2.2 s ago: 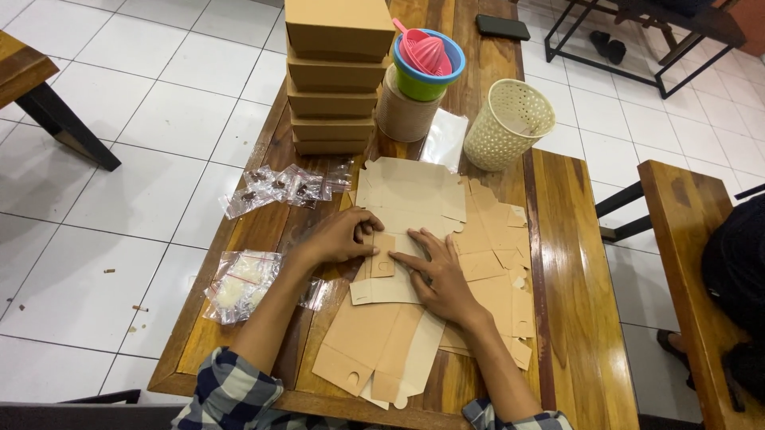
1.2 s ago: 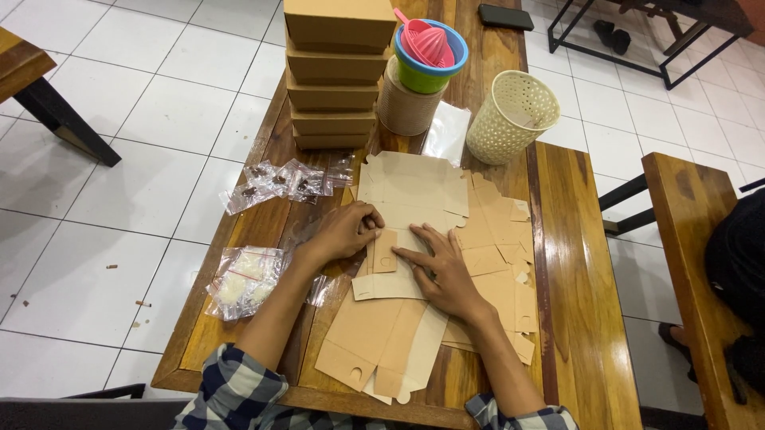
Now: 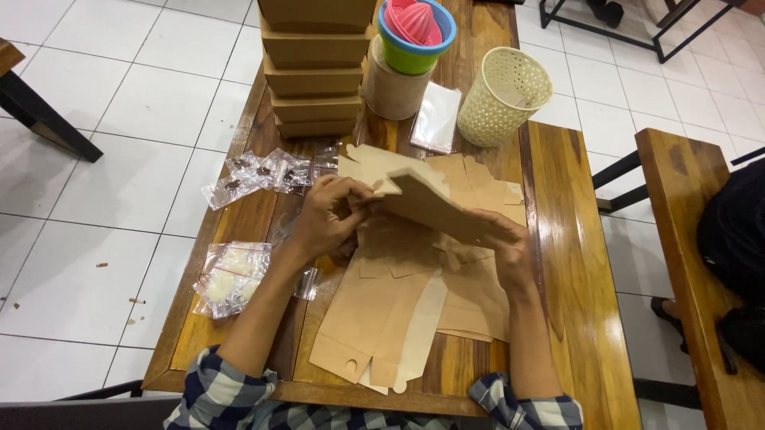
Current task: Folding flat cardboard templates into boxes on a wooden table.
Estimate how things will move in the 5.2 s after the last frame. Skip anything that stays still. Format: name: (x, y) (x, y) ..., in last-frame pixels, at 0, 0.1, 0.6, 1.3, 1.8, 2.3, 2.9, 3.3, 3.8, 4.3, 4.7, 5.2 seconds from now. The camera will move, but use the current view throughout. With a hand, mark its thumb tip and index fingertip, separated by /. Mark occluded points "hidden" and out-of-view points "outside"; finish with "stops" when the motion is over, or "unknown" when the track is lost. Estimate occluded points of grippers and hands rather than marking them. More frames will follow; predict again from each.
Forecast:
brown and cream cardboard box template: (424, 205) (428, 199) (420, 228) (387, 241) (395, 245) (396, 249) (397, 254) (395, 253) (395, 254) (392, 253) (392, 257) (394, 259)
left hand: (373, 212)/(370, 203) (374, 202)/(364, 197) (372, 192)/(377, 180) (349, 189)/(350, 183) (362, 215)/(354, 209) (375, 231)/(369, 193) (419, 256)/(404, 206) (424, 263)/(410, 214) (422, 270)/(424, 226) (425, 272)/(426, 226) (426, 278)/(426, 232) (428, 281)/(423, 235)
right hand: (484, 236)/(470, 207) (501, 221)/(476, 207) (468, 247)/(452, 231) (432, 274)/(413, 259) (454, 234)/(452, 208) (441, 234)/(436, 214) (433, 240)/(424, 221) (432, 233)/(433, 210) (426, 244)/(444, 187) (438, 205)/(453, 184) (437, 206)/(450, 185) (433, 233)/(438, 197)

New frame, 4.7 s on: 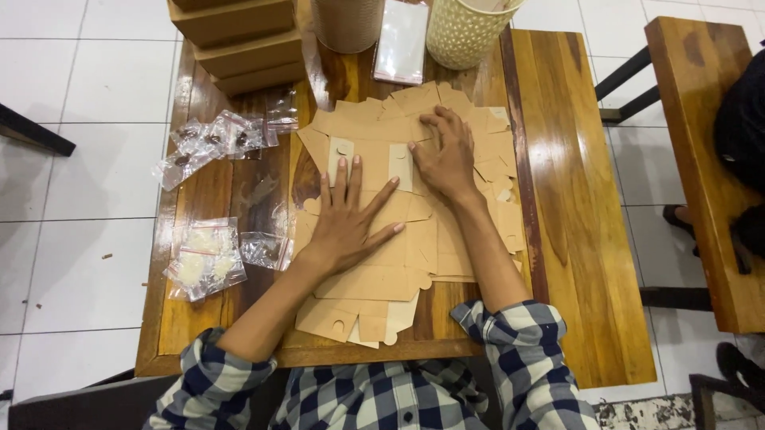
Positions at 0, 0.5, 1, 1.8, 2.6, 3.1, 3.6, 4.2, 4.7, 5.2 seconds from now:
brown and cream cardboard box template: (367, 210) (368, 212) (370, 211) (369, 223) (361, 240) (362, 239) (363, 241) (358, 233) (358, 239) (361, 244)
left hand: (403, 227)/(398, 178) (405, 231)/(396, 182) (404, 234)/(394, 182) (400, 246)/(395, 197) (394, 262)/(389, 212) (395, 262)/(390, 212) (394, 263)/(390, 214) (313, 188)/(323, 169) (329, 210)/(328, 177) (322, 234)/(326, 184)
right hand: (410, 146)/(422, 120) (406, 178)/(407, 137) (402, 195)/(404, 141) (401, 206)/(401, 153) (396, 212)/(390, 167) (402, 182)/(398, 163) (398, 221)/(393, 169) (401, 177)/(395, 158) (365, 216)/(330, 205) (361, 215)/(335, 209)

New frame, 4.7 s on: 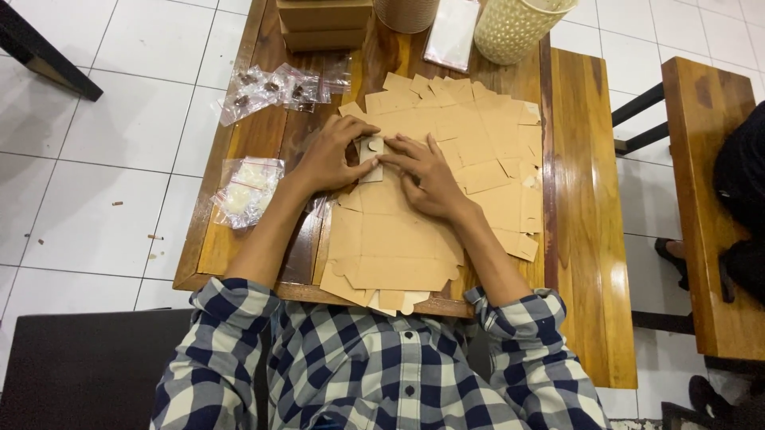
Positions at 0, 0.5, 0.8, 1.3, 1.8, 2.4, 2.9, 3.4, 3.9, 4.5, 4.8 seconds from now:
left hand: (373, 165)/(377, 134) (365, 184)/(376, 139) (362, 165)/(371, 130) (364, 155)/(366, 115) (362, 178)/(367, 118) (363, 167)/(368, 119) (367, 172)/(370, 130) (365, 184)/(373, 131) (363, 164)/(369, 127) (362, 173)/(369, 131) (361, 181)/(369, 132)
right hand: (405, 175)/(376, 159) (402, 173)/(380, 164) (403, 174)/(382, 165) (403, 173)/(382, 165) (403, 172)/(381, 164) (403, 173)/(380, 164) (402, 173)/(381, 164) (404, 172)/(381, 164) (403, 174)/(381, 165) (407, 172)/(388, 156) (455, 157)/(448, 123)

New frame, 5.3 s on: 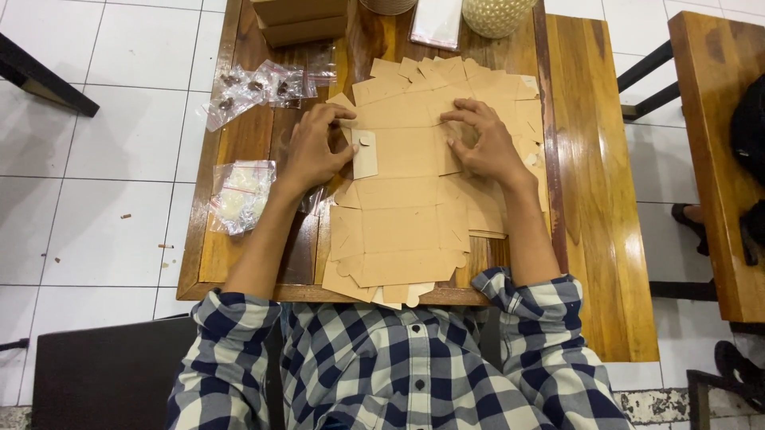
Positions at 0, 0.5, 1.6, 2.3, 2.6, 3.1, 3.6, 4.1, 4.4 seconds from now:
brown and cream cardboard box template: (398, 191) (399, 189) (414, 178) (402, 179) (392, 180) stops
left hand: (354, 154)/(354, 120) (355, 159)/(355, 122) (350, 225)/(364, 234) (423, 194)/(420, 132) (411, 194)/(422, 160) (409, 192)/(421, 173) stops
right hand: (451, 144)/(441, 118) (449, 142)/(443, 119) (480, 124)/(468, 127) (448, 141)/(440, 167) (438, 171)/(432, 162) (427, 174)/(440, 142) (428, 167)/(439, 142) (431, 180)/(433, 143) (432, 186)/(432, 143)

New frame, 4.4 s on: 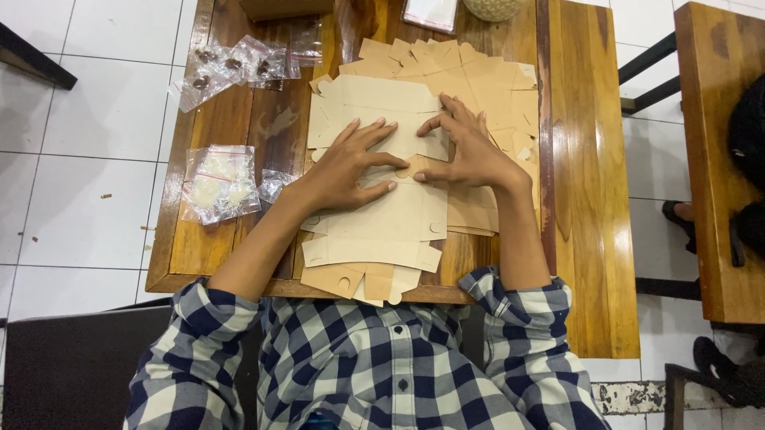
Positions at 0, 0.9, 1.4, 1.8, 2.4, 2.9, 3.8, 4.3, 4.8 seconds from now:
left hand: (393, 186)/(406, 166) (393, 186)/(406, 167) (394, 186)/(407, 167) (364, 162)/(375, 140) (316, 141)/(316, 136) (313, 170)/(319, 140) (321, 163)/(331, 129) (320, 161)/(350, 127) (341, 160)/(355, 128)
right hand: (418, 181)/(420, 135) (416, 160)/(421, 131) (417, 175)/(416, 129) (417, 173)/(416, 130) (399, 161)/(364, 131) (404, 157)/(366, 132) (385, 166)/(348, 143) stops

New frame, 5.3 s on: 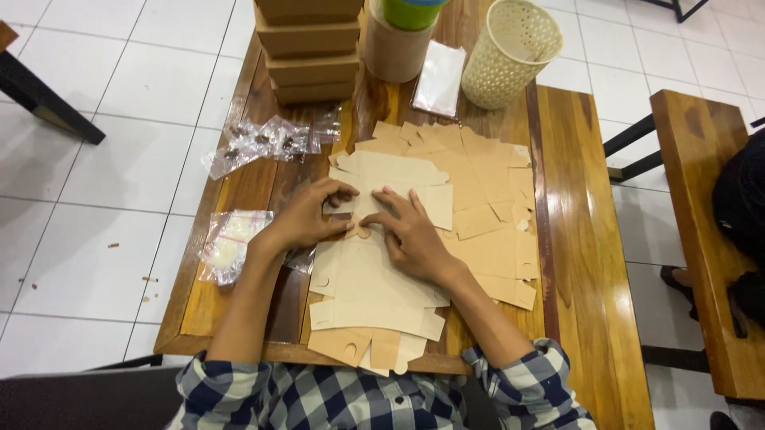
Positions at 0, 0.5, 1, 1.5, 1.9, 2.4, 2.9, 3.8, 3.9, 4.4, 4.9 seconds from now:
brown and cream cardboard box template: (384, 242) (384, 242) (384, 242) (385, 243) (385, 243) (384, 243) (385, 242) (386, 240) (389, 238) (396, 173) (389, 201)
left hand: (350, 229)/(354, 197) (347, 237)/(355, 198) (352, 226)/(355, 194) (346, 239)/(356, 197) (353, 223)/(357, 193) (353, 234)/(358, 195) (348, 238)/(357, 203) (338, 227)/(350, 215) (344, 222)/(352, 210) (351, 200)/(344, 198) (345, 211)/(335, 197)
right hand: (390, 232)/(364, 223) (390, 231)/(364, 224) (391, 232)/(365, 223) (392, 231)/(366, 224) (391, 231)/(366, 224) (390, 232)/(364, 223) (390, 231)/(364, 224) (440, 229)/(427, 223) (443, 234)/(433, 224) (433, 208)/(443, 202) (427, 214)/(437, 200)

